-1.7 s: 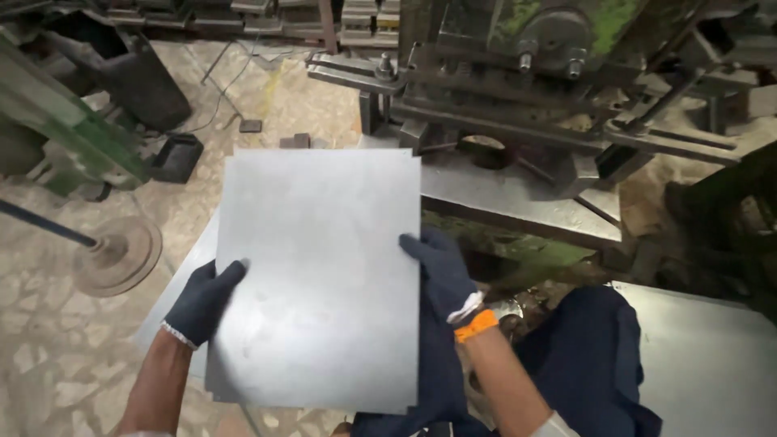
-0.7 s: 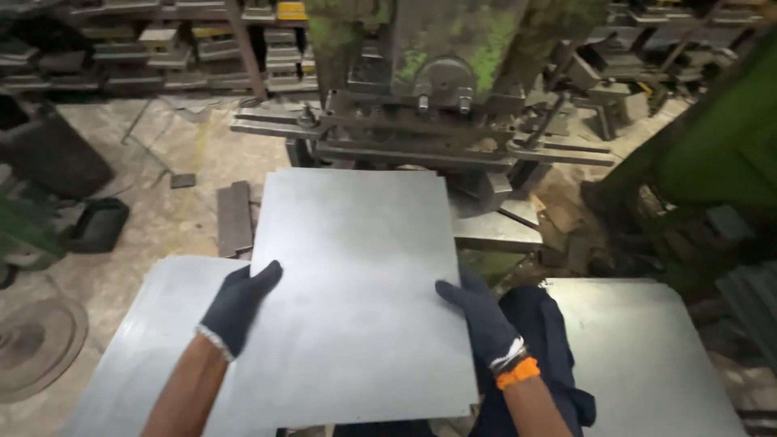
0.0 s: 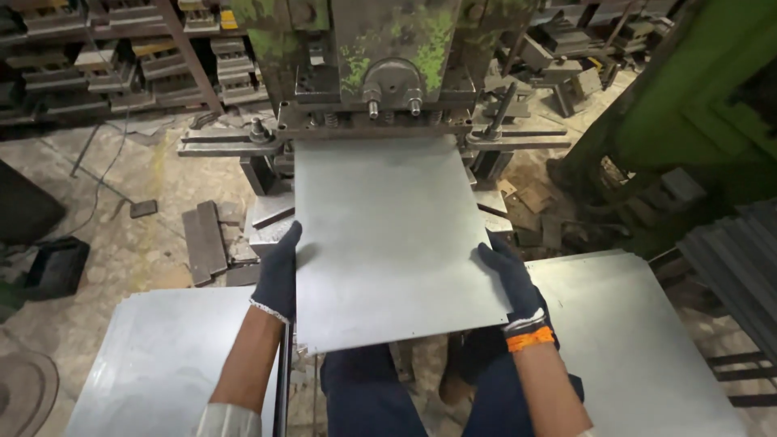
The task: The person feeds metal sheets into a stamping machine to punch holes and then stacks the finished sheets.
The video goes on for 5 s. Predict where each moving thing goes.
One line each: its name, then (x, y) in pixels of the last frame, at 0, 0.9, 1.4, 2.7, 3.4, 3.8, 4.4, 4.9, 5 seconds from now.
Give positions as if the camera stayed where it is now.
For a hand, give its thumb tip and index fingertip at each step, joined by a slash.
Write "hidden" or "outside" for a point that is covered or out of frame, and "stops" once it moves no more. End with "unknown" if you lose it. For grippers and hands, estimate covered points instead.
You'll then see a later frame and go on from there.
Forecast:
notched grey metal sheet: (391, 233) (387, 204) (386, 204) (379, 200) (376, 200) (378, 204) (375, 292) (370, 316) (374, 320)
left hand: (295, 228)/(317, 228) (316, 203)/(319, 205) (311, 199)/(314, 204) (311, 196)/(315, 202) (304, 193)/(310, 200) (305, 190)/(311, 199) (303, 280)/(311, 275) (298, 297)/(302, 298) (298, 298)/(302, 298)
right hand: (477, 249)/(468, 235) (462, 193)/(455, 192) (460, 191)/(452, 189) (454, 186)/(446, 189) (449, 180)/(443, 185) (449, 180)/(446, 185) (444, 267)/(437, 262) (433, 291)/(440, 296) (435, 287)/(454, 281)

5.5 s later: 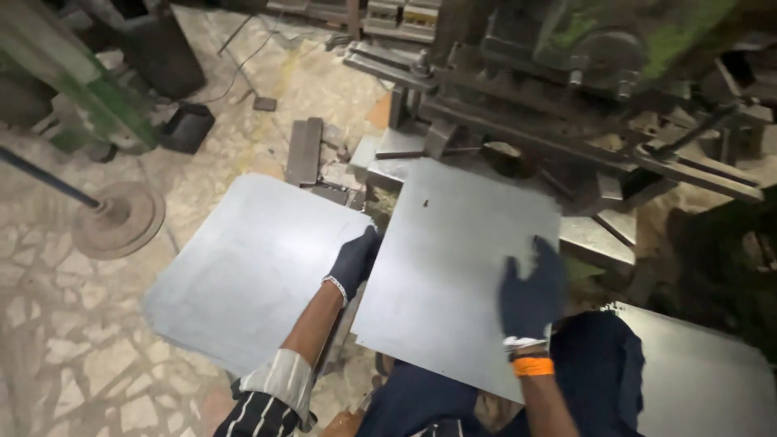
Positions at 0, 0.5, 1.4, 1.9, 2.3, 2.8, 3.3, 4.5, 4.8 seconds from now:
notched grey metal sheet: (464, 269) (464, 269) (489, 277) (476, 287) stops
notched grey metal sheet: (261, 269) (261, 269) (261, 269) (261, 269) (261, 269) (274, 287) (291, 252) (527, 179) (525, 176)
left hand: (378, 226)/(390, 243) (225, 186)/(231, 188) (414, 265)/(413, 256) (393, 244)/(399, 246) (191, 147)/(179, 124) (292, 285)/(260, 263) (234, 249)/(223, 251) (460, 144)/(456, 149) (463, 135)/(455, 139)
right hand: (510, 257)/(535, 237) (334, 267)/(349, 263) (556, 289)/(554, 292) (530, 260)/(556, 248) (309, 284)/(314, 279) (325, 324)/(333, 318) (347, 260)/(346, 244) (611, 196)/(601, 189) (606, 187)/(602, 181)

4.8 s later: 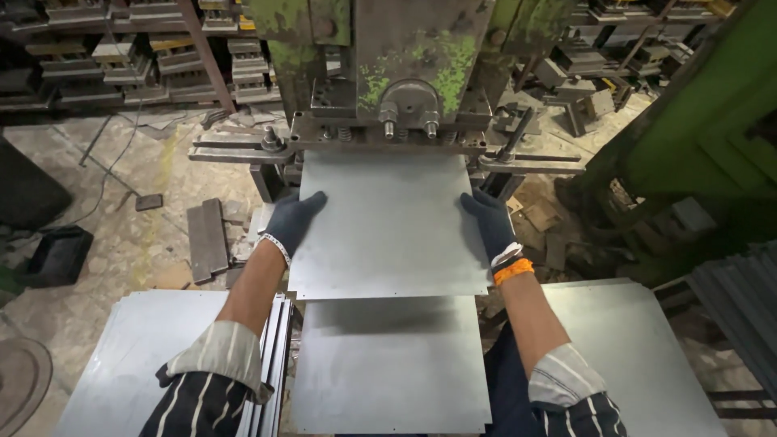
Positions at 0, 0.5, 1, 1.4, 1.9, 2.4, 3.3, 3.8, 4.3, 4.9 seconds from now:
notched grey metal sheet: (386, 216) (387, 217) (383, 219) (382, 222) (384, 227) (386, 321) (452, 366) (673, 394) (636, 413) (627, 374)
left hand: (324, 193)/(322, 197) (323, 192)/(325, 197) (314, 192)/(315, 202) (314, 192)/(315, 204) (313, 197)/(317, 200) (305, 310)/(306, 293) (387, 345)/(386, 320) (626, 401)/(593, 349) (593, 381)/(561, 345) (404, 275)/(400, 260)
right hand: (463, 197)/(461, 190) (464, 195)/(457, 192) (462, 198)/(459, 193) (462, 197)/(458, 196) (462, 204)/(454, 193) (472, 310)/(466, 297) (540, 350)/(540, 322) (773, 382)/outside (657, 405)/(686, 397) (437, 293)/(433, 285)

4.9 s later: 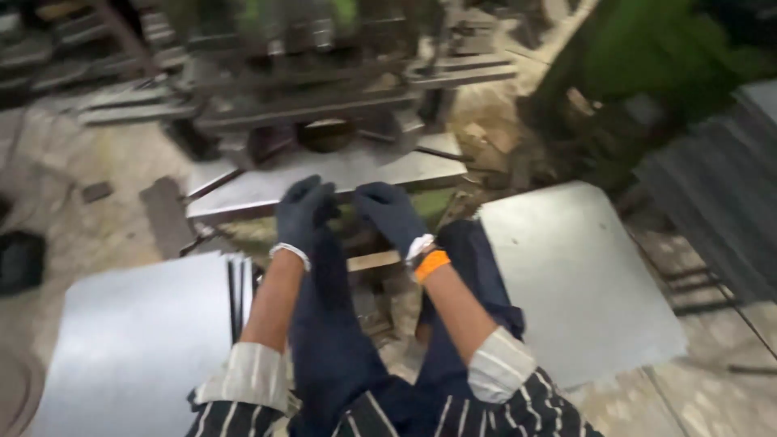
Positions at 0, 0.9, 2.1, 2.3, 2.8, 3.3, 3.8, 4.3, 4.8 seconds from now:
notched grey metal sheet: (140, 352) (137, 364) (310, 181) (315, 181) (312, 140) (317, 145) stops
left hand: (322, 188)/(320, 177) (151, 348)/(102, 349) (247, 210)/(252, 196) (249, 214)/(253, 200) (247, 146)/(252, 141) (251, 141)/(255, 143) (249, 138)/(253, 142) (248, 135)/(251, 146) (246, 133)/(250, 148)
right hand: (358, 199)/(355, 194) (261, 331)/(245, 315) (391, 169)/(387, 149) (394, 166)/(392, 148) (385, 116)/(383, 107) (385, 111)/(382, 105) (384, 110)/(382, 110) stops

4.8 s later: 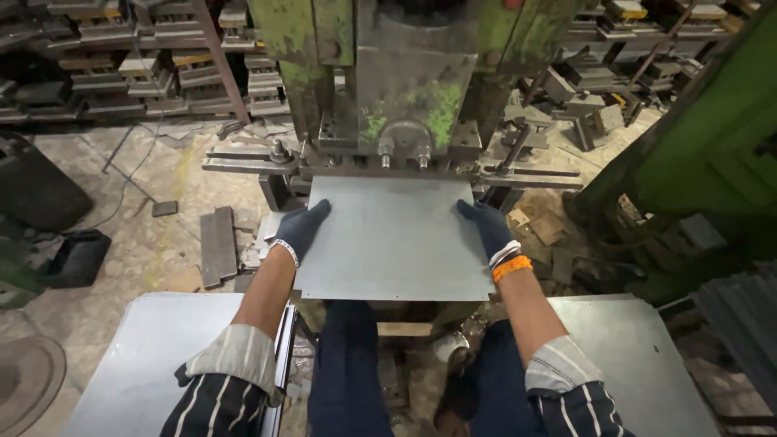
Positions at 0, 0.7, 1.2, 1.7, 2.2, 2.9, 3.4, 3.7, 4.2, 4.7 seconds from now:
notched grey metal sheet: (391, 231) (386, 332) (390, 329) (385, 333) (389, 347) stops
notched grey metal sheet: (170, 370) (170, 370) (170, 370) (170, 370) (170, 370) (167, 403) (341, 309) (393, 264) (389, 231) (391, 225)
left hand: (327, 202)/(323, 213) (313, 322)/(318, 315) (325, 319)/(330, 317) (310, 311)/(317, 307) (51, 316)/(31, 311) (105, 423)/(99, 409) (266, 316)/(273, 306) (321, 264)/(326, 256) (326, 208)/(327, 212) (326, 200)/(328, 203)
right hand: (460, 202)/(458, 203) (455, 323)/(450, 320) (459, 310)/(455, 310) (448, 310)/(461, 302) (190, 428)/(216, 390) (211, 384)/(221, 369) (430, 298)/(432, 280) (476, 266)/(469, 258) (462, 212)/(458, 205) (462, 204)/(458, 201)

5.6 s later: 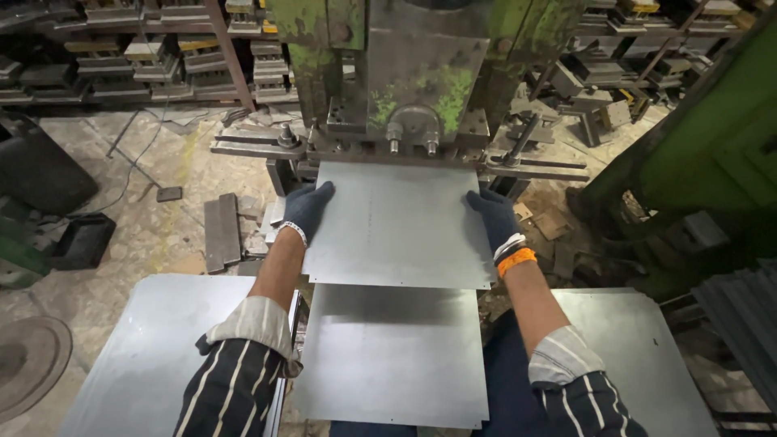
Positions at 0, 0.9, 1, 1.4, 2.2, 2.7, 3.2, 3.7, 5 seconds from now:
notched grey metal sheet: (398, 216) (394, 319) stops
notched grey metal sheet: (176, 358) (176, 358) (176, 358) (176, 358) (184, 400) (257, 331) (409, 257) (410, 214) (406, 214)
left hand: (332, 183)/(333, 187) (317, 305)/(316, 290) (301, 287)/(297, 276) (228, 299)/(225, 288) (196, 419)/(156, 409) (171, 362)/(192, 356) (330, 266)/(337, 255) (350, 199)/(348, 200) (348, 188)/(350, 192)
right hand: (470, 195)/(465, 193) (474, 289)/(479, 272) (482, 283)/(488, 280) (350, 306)/(346, 304) (246, 417)/(265, 406) (323, 324)/(316, 311) (496, 266)/(490, 256) (488, 200)/(483, 199) (484, 191)/(479, 191)

